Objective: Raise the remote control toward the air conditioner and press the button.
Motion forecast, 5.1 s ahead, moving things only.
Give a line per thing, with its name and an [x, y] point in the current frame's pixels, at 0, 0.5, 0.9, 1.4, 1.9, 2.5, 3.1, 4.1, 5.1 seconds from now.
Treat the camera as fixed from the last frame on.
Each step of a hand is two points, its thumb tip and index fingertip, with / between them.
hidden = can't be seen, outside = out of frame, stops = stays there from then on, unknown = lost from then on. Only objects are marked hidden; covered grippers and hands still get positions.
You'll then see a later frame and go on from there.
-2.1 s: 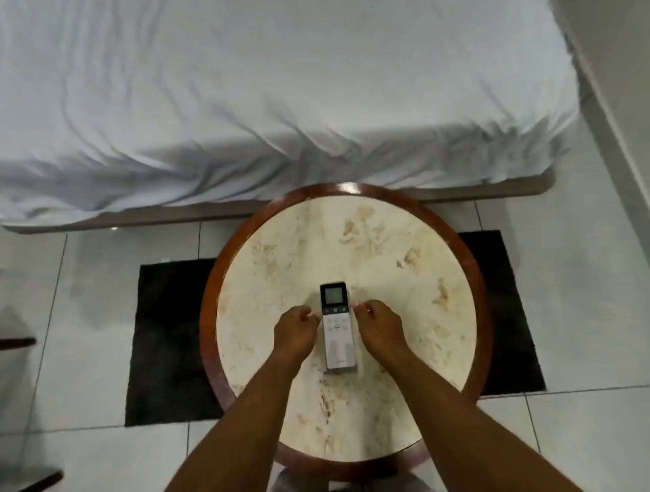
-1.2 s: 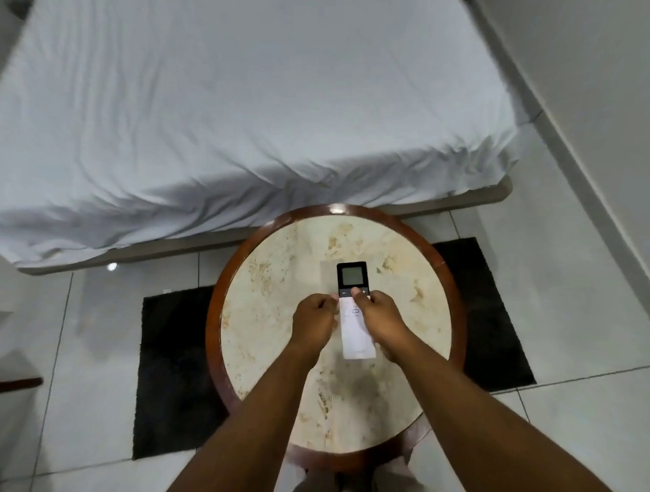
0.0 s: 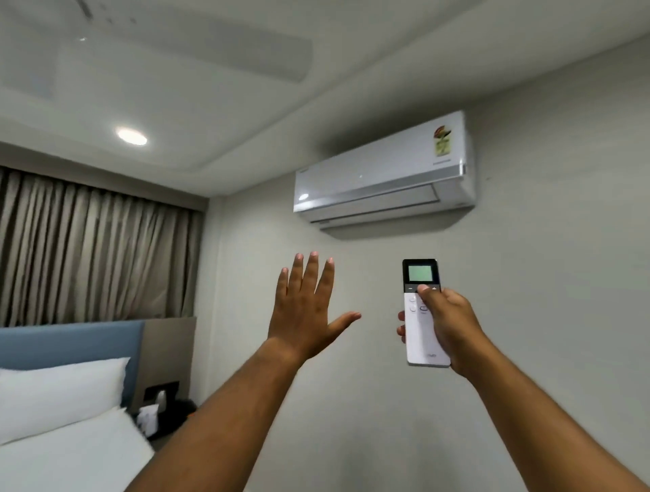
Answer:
white and black air conditioner remote control: [425, 312] [444, 277] [454, 272] [457, 269] [458, 272] [459, 281] [463, 278] stops
left hand: [358, 308]/[328, 254] [387, 276]/[352, 221] [390, 269]/[352, 216] [390, 272]/[349, 219] [386, 276]/[347, 224] [392, 280]/[353, 228] [395, 275]/[355, 223] [388, 275]/[347, 221] [391, 274]/[349, 219]
right hand: [422, 288]/[416, 299] [440, 252]/[433, 265] [449, 245]/[442, 257] [453, 242]/[445, 252] [456, 245]/[448, 256] [458, 271]/[451, 271] [462, 267]/[454, 267] [455, 266]/[449, 266] [459, 264]/[452, 262]

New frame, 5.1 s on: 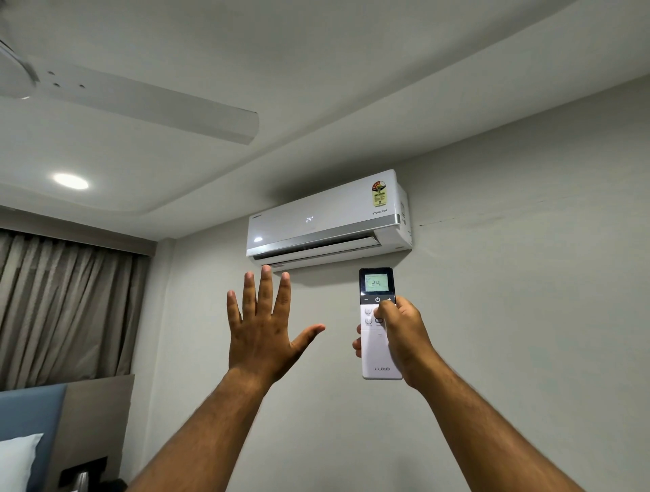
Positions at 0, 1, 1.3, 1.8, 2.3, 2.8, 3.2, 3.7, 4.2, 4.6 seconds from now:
white and black air conditioner remote control: [380, 323] [376, 323] [378, 323] [373, 324] [369, 325] [363, 326] [358, 327] [356, 326] [361, 326] [363, 325]
left hand: [319, 324]/[282, 275] [313, 326]/[277, 278] [313, 329]/[277, 281] [310, 329]/[274, 282] [304, 331]/[271, 284] [299, 332]/[266, 286] [291, 334]/[260, 289] [288, 333]/[256, 289] [295, 329]/[262, 286] [298, 327]/[265, 283]
right hand: [378, 312]/[372, 310] [375, 313]/[369, 313] [376, 314]/[371, 315] [371, 313]/[366, 315] [366, 315]/[362, 316] [359, 318]/[355, 317] [354, 320]/[350, 318] [355, 319]/[350, 318] [358, 319]/[354, 317] [360, 317]/[355, 315]

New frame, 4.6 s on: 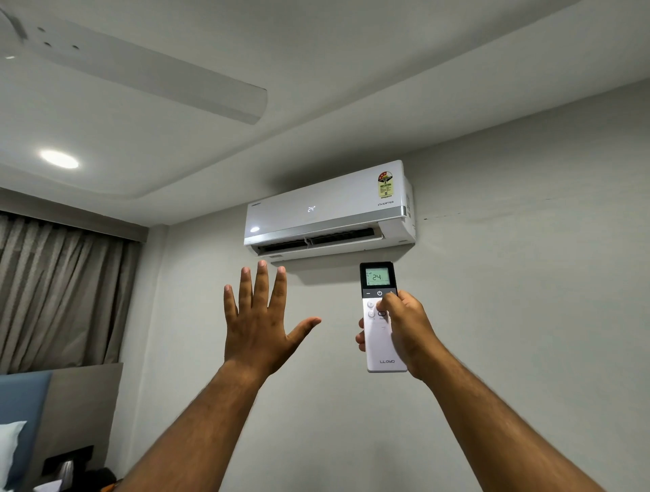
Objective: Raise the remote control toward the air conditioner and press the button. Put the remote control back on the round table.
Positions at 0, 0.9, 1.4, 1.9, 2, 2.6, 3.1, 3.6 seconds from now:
white and black air conditioner remote control: [383, 317] [377, 318] [376, 320] [360, 321] [338, 320] [144, 390] outside hidden
left hand: [314, 317]/[277, 269] [313, 314]/[275, 264] [314, 315]/[275, 265] [300, 303]/[277, 290] [290, 301]/[287, 310] [111, 386]/[130, 388] outside unknown
right hand: [380, 308]/[374, 306] [375, 310]/[369, 308] [373, 303]/[369, 310] [360, 296]/[355, 310] [343, 296]/[337, 309] [159, 363]/[138, 374] outside unknown

